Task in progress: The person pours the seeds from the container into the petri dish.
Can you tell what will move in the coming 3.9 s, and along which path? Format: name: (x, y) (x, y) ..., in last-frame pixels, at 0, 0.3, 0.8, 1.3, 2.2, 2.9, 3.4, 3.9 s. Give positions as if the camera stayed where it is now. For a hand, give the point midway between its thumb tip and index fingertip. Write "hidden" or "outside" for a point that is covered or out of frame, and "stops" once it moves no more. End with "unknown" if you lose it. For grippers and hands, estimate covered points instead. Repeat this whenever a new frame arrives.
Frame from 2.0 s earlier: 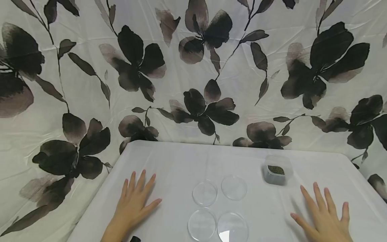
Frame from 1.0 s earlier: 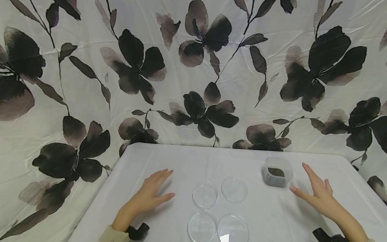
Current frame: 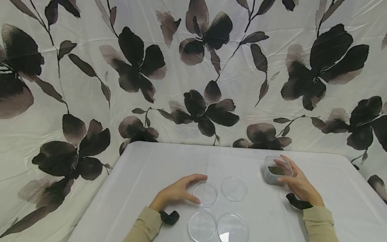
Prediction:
clear plastic seed container: (277, 170) (275, 170) (274, 170) (272, 168) (269, 161) (257, 157) (246, 152) (235, 157)
right hand: (272, 166) (269, 168) (266, 167) (267, 166) (262, 159) (252, 156) (241, 152) (230, 157)

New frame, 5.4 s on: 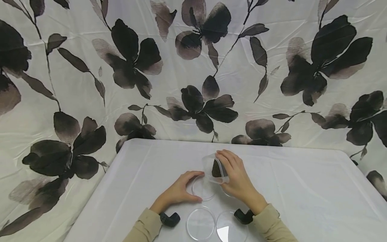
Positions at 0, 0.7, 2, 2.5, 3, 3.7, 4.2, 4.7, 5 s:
right hand: (213, 165) (209, 168) (207, 169) (205, 170) (207, 169) (209, 166) stops

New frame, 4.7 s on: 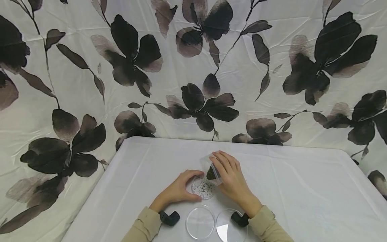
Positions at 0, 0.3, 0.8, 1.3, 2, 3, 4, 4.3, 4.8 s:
clear plastic seed container: (212, 169) (210, 170) (209, 171) (212, 169) (213, 168) (216, 166) (220, 162) (226, 156) (248, 150)
right hand: (210, 166) (210, 166) (210, 168) (211, 165) (210, 164) (213, 163) (214, 160) (221, 156) (242, 149)

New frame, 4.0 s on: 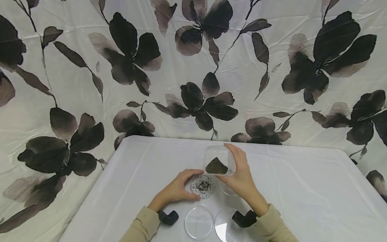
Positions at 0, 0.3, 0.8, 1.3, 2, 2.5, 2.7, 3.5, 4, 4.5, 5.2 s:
clear plastic seed container: (219, 161) (225, 155) (248, 149) (267, 151) (270, 161) stops
right hand: (214, 159) (220, 155) (241, 148) (261, 149) (265, 157) (269, 159) (271, 160) (268, 156) (240, 159) (225, 174) (221, 183)

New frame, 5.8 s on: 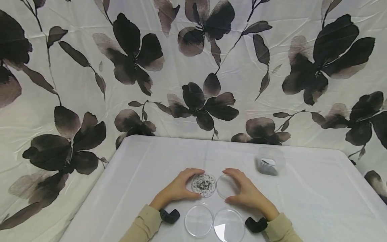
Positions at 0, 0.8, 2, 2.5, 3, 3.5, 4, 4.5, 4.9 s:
small clear petri dish lid: (229, 187) (228, 184) (216, 172) (213, 177) (204, 180) (199, 181) stops
right hand: (219, 185) (217, 181) (205, 171) (206, 176) (197, 177) (191, 182) (189, 185) stops

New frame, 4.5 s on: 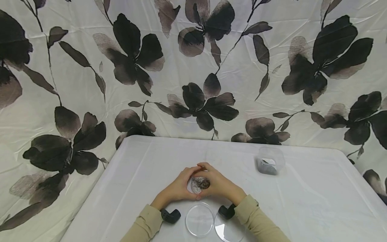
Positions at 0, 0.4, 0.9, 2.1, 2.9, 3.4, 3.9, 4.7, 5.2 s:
clear plastic seed container: (269, 161) (269, 161) (269, 161) (269, 161) (269, 161) (271, 161) (273, 162) (269, 157) (252, 170)
left hand: (196, 181) (196, 181) (197, 181) (197, 177) (181, 192) (187, 220) (192, 216) stops
right hand: (190, 186) (190, 186) (199, 175) (270, 148) (279, 154) (267, 159) (267, 158) (261, 155) (247, 167)

